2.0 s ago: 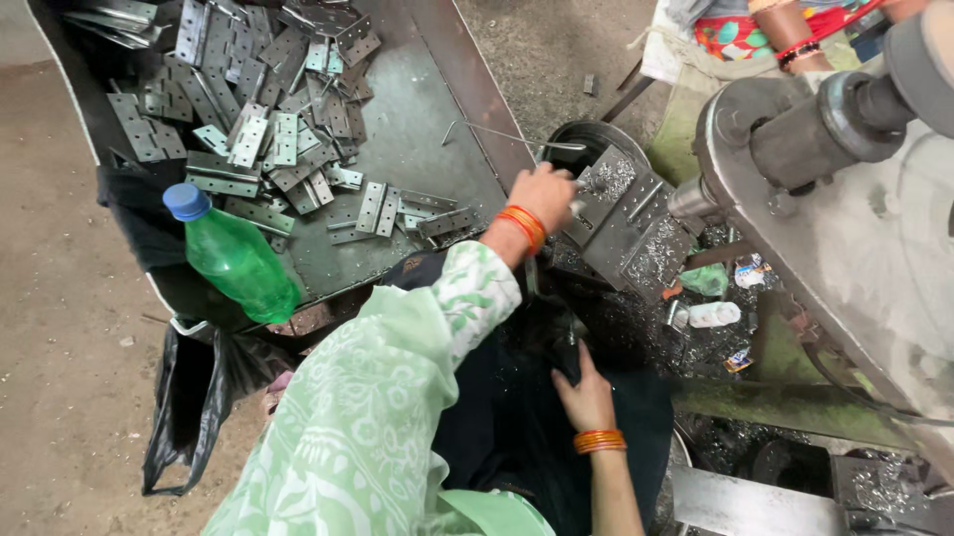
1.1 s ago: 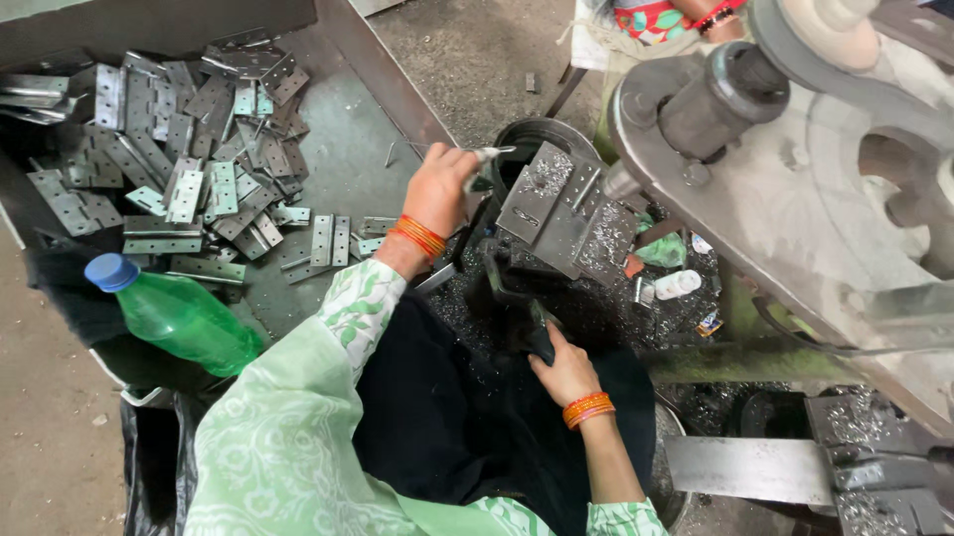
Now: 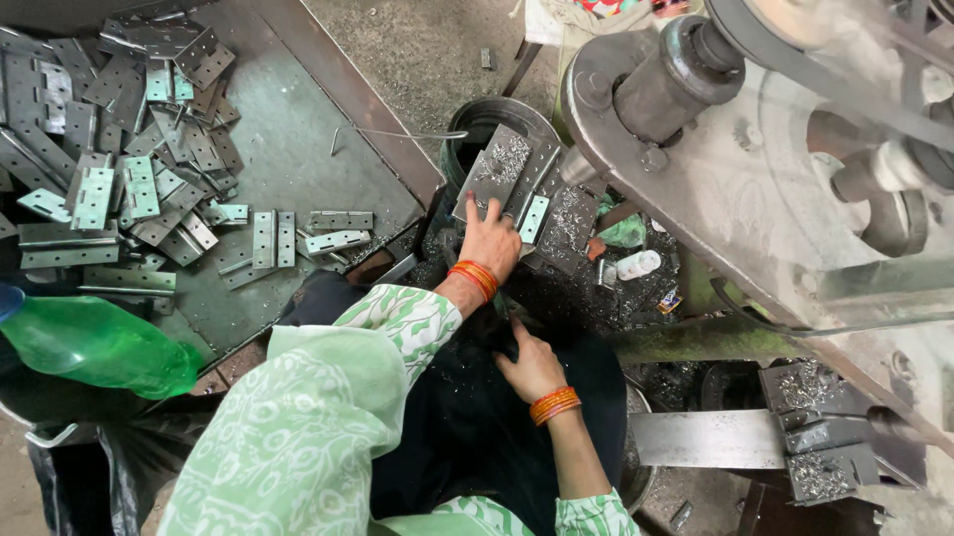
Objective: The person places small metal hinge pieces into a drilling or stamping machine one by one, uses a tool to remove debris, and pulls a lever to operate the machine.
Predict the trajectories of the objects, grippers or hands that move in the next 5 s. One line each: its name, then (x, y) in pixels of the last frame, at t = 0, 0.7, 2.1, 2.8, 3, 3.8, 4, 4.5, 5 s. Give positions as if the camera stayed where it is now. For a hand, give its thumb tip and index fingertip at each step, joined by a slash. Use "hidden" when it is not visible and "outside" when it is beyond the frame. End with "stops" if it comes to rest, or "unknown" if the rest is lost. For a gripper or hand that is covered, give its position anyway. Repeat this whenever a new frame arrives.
machine lever with black grip: (507, 328) (499, 344) (497, 348) (508, 339) (506, 333) (508, 329) (508, 331) (524, 357) (524, 357)
steel hinge: (531, 220) hidden (527, 205) (545, 184) (544, 177) (524, 219) (519, 225) (518, 226) (524, 233)
left hand: (509, 244)/(506, 243) (516, 240)/(514, 230) (521, 226)/(523, 214) (525, 221)/(523, 213) (528, 212)/(528, 198) (502, 263)/(497, 256) (496, 271)/(499, 252) (514, 233)/(508, 225) (511, 232)/(518, 210)
right hand: (496, 356)/(515, 312) (489, 373)/(513, 328) (488, 376)/(513, 331) (497, 363)/(522, 320) (500, 364)/(521, 322) (499, 357)/(522, 315) (497, 358)/(520, 316) (537, 300)/(573, 263) (535, 271)/(540, 244)

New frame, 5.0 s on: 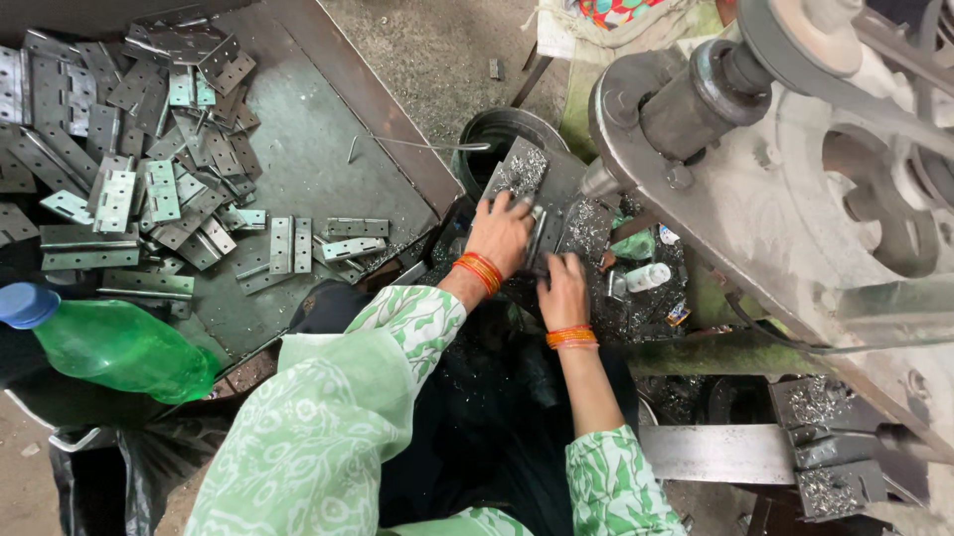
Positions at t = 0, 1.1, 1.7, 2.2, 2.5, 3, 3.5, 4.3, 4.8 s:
machine lever with black grip: (537, 365) (515, 347) (509, 355) (520, 343) (502, 355) (514, 336) (515, 334) (523, 333) (530, 329)
steel hinge: (535, 240) (547, 206) (550, 196) (555, 184) stops
steel hinge: (353, 249) (353, 249) (353, 249) (353, 249) (353, 249) (369, 245) (353, 244) (457, 208) (544, 237)
left hand: (522, 238)/(529, 216) (529, 237)/(526, 228) (533, 225)/(530, 217) (536, 227)/(534, 215) (543, 224)/(542, 208) (366, 242)/(368, 228) (345, 268)/(341, 247) (416, 229)/(443, 190) (523, 266)/(530, 246)
right hand: (544, 276)/(549, 250) (505, 373)/(529, 331) (495, 379)/(518, 339) (510, 366)/(531, 328) (489, 380)/(514, 338) (513, 358)/(530, 318) (515, 356)/(530, 317) (510, 358)/(527, 319) (507, 362)/(528, 320)

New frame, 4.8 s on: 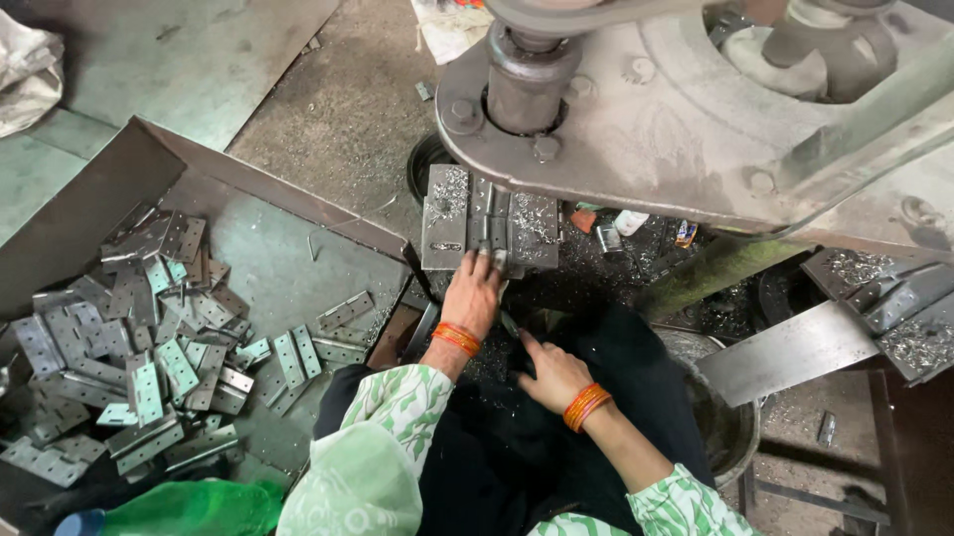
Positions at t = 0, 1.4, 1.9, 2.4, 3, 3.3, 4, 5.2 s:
machine lever with black grip: (517, 342) (519, 370) (520, 373) (521, 360) (517, 365) (521, 367) (518, 346) hidden
steel hinge: (489, 253) (479, 222) (480, 203) (480, 195) (480, 192) (484, 191) (475, 253) (487, 257)
left hand: (498, 281)/(497, 258) (484, 253)/(482, 235) (485, 236)/(484, 223) (491, 239)/(488, 222) (488, 231)/(487, 210) (494, 227)/(488, 213) (477, 296)/(473, 281) (497, 287)/(483, 258)
right hand: (521, 378)/(526, 328) (521, 403)/(529, 352) (521, 398)/(527, 347) (521, 387)/(526, 337) (517, 397)/(524, 348) (522, 397)/(528, 343) (517, 374)/(523, 324) (516, 289)/(496, 249)

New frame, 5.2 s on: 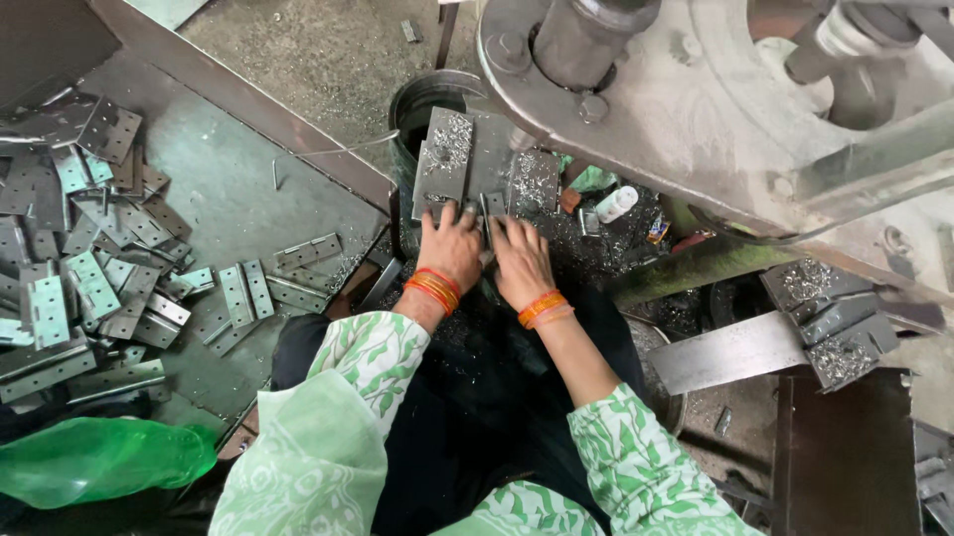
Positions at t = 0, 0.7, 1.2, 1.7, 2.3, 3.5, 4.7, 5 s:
steel hinge: (487, 223) (478, 205) (479, 194) (487, 187) (488, 174) (487, 151) stops
steel hinge: (246, 292) (246, 292) (246, 292) (246, 292) (246, 292) (246, 292) (357, 239) (482, 213)
left hand: (487, 256)/(476, 224) (480, 241)/(476, 230) (481, 242)/(478, 228) (485, 226)/(481, 217) (485, 211)/(482, 202) (401, 197)/(391, 172) (332, 236)/(311, 194) (465, 221)/(460, 194)
right hand: (505, 262)/(493, 216) (496, 358)/(515, 304) (499, 358)/(514, 310) (500, 363)/(515, 314) (501, 361)/(515, 314) (510, 346)/(518, 304) (498, 345)/(508, 297) (499, 347)/(508, 298)

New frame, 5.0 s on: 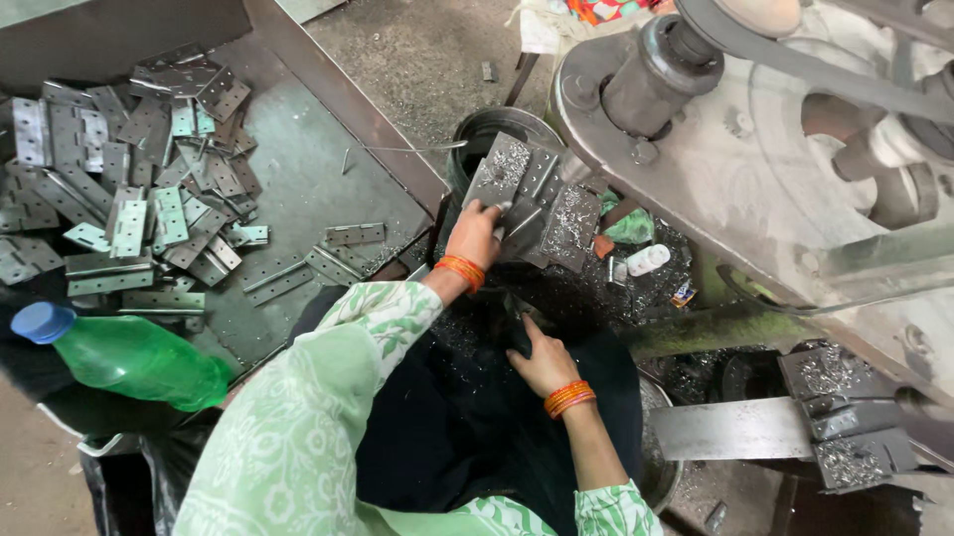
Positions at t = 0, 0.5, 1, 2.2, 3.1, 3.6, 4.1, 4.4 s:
steel hinge: (520, 226) (520, 220) (524, 216) (528, 199) (531, 174) (537, 165) (537, 171) (524, 219)
left hand: (502, 232)/(503, 207) (514, 241)/(512, 228) (517, 241)/(515, 230) (524, 219)/(523, 206) (524, 201)/(523, 191) (532, 200)/(532, 185) (528, 206)/(529, 191) (511, 261)/(506, 253)

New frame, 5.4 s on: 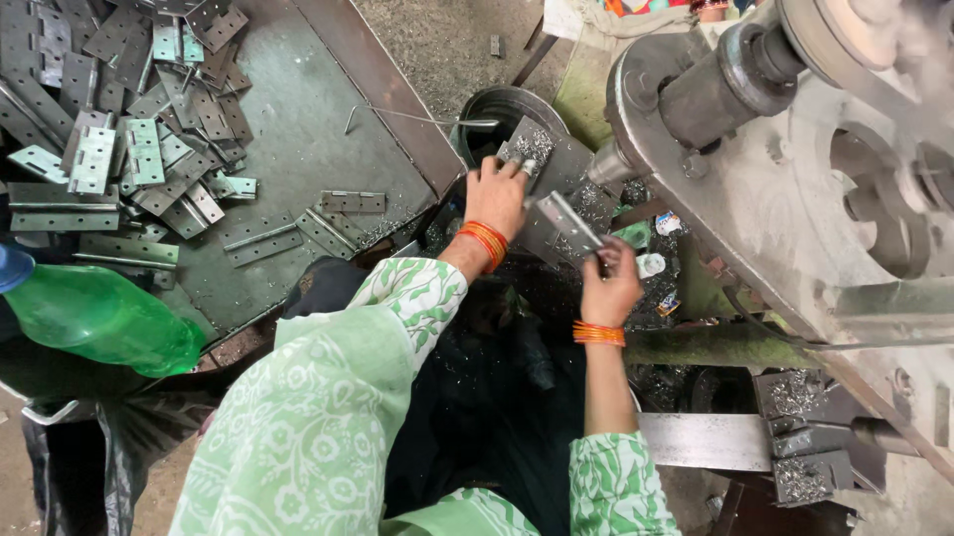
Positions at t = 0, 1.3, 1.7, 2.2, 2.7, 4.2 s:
machine lever with black grip: (532, 345) (503, 345) (519, 331) (514, 338) (500, 346) (516, 318)
steel hinge: (569, 225) (554, 189) (558, 178) (565, 171) stops
left hand: (525, 198)/(526, 182) (537, 216)/(534, 206) (540, 208)/(537, 198) (542, 213)/(542, 197) (546, 200)/(548, 183) (356, 173)/(360, 144)
right hand: (591, 257)/(605, 239) (491, 370)/(519, 324) (512, 358)/(535, 317) (504, 359)/(529, 313) (488, 365)/(515, 322) (513, 342)/(529, 305)

